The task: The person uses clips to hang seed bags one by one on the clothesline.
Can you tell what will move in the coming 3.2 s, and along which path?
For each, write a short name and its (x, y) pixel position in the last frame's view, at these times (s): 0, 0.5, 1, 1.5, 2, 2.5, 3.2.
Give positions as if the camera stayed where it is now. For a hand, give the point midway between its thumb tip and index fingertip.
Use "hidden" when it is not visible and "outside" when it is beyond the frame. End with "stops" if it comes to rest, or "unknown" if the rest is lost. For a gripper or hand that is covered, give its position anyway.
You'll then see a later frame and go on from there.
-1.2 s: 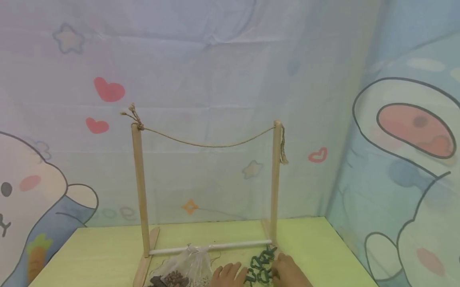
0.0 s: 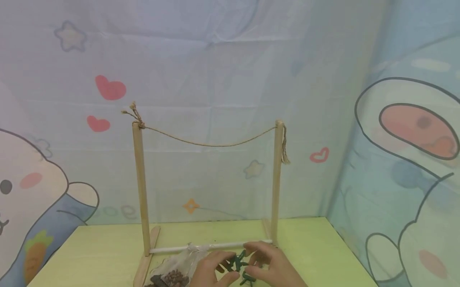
green plastic clip: (236, 261) (239, 262) (247, 254) (248, 254) (255, 243) (266, 195) (275, 138)
sachet of pale seeds: (203, 274) (203, 274) (203, 274) (209, 270) (215, 272) (232, 244) (252, 195)
left hand: (244, 251) (240, 250) (212, 244) (214, 246) (222, 249) (241, 215) (257, 166)
right hand: (249, 247) (250, 246) (259, 240) (260, 240) (268, 231) (279, 189) (285, 135)

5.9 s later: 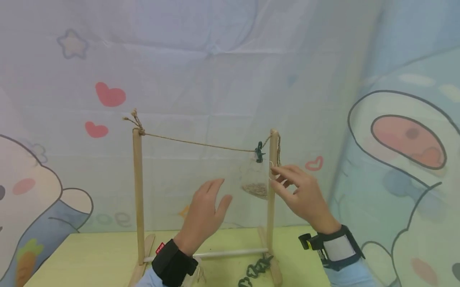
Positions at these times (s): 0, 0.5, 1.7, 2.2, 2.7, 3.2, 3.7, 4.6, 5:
green plastic clip: (245, 283) (245, 283) (245, 283) (245, 283) (245, 279) (235, 280) (231, 279) (235, 270) (239, 269)
sachet of brown seeds: hidden hidden (172, 278) (172, 278) (172, 278) (172, 278) (172, 278) (172, 278) (181, 275)
left hand: (235, 184) (222, 217) (236, 260) (245, 270) (238, 263) (238, 266) (239, 269) (225, 251) (204, 252)
right hand: (275, 174) (271, 215) (256, 269) unknown

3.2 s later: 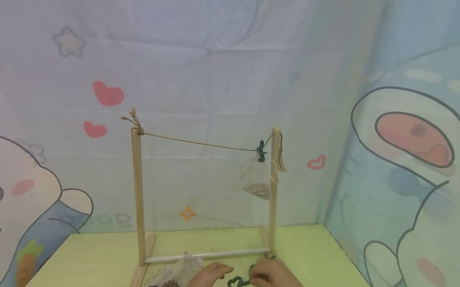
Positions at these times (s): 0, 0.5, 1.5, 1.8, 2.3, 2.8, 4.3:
green plastic clip: (236, 282) (233, 281) (237, 271) (241, 270) (242, 271) (241, 272) (259, 153)
sachet of brown seeds: (174, 281) (174, 281) (174, 281) (183, 276) (193, 271) (195, 277) (234, 209)
left hand: (239, 267) (241, 270) (227, 252) (205, 252) (201, 264) (205, 269) (239, 180)
right hand: (255, 270) (252, 266) (247, 258) (250, 256) (252, 257) (252, 258) (271, 151)

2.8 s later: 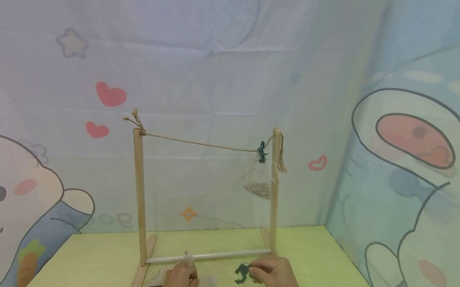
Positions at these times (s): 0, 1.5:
green plastic clip: (242, 273) (260, 153)
sachet of brown seeds: (196, 277) (235, 209)
left hand: (206, 269) (240, 181)
right hand: (253, 258) (272, 152)

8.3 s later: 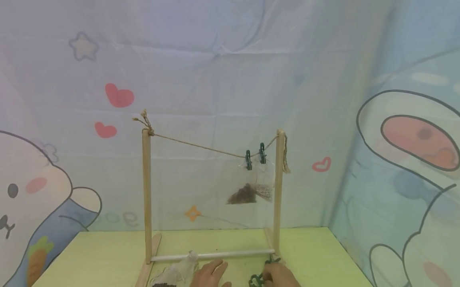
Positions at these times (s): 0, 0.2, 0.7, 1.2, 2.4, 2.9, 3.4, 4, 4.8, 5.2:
green plastic clip: (257, 281) (248, 272) (228, 276) (227, 272) (234, 272) (235, 275) (235, 275) (236, 268) (247, 223) (248, 198)
sachet of black seeds: (170, 279) (170, 279) (170, 279) (170, 279) (170, 279) (158, 283) (192, 277) (198, 280) (216, 255) (219, 234)
left hand: (237, 262) (236, 260) (238, 265) (237, 261) (207, 250) (199, 256) (199, 257) (207, 257) (221, 228) (224, 207)
right hand: (267, 270) (260, 264) (243, 266) (242, 254) (245, 254) (245, 258) (245, 258) (248, 253) (262, 217) (262, 194)

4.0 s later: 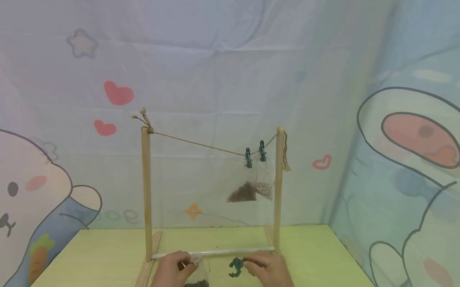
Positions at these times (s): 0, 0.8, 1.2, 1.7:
green plastic clip: (236, 266) (247, 222) (248, 197) hidden
sachet of black seeds: (198, 278) (215, 254) (219, 233) hidden
left hand: (207, 255) (221, 227) (224, 205) unknown
right hand: (248, 251) (262, 215) (262, 192) unknown

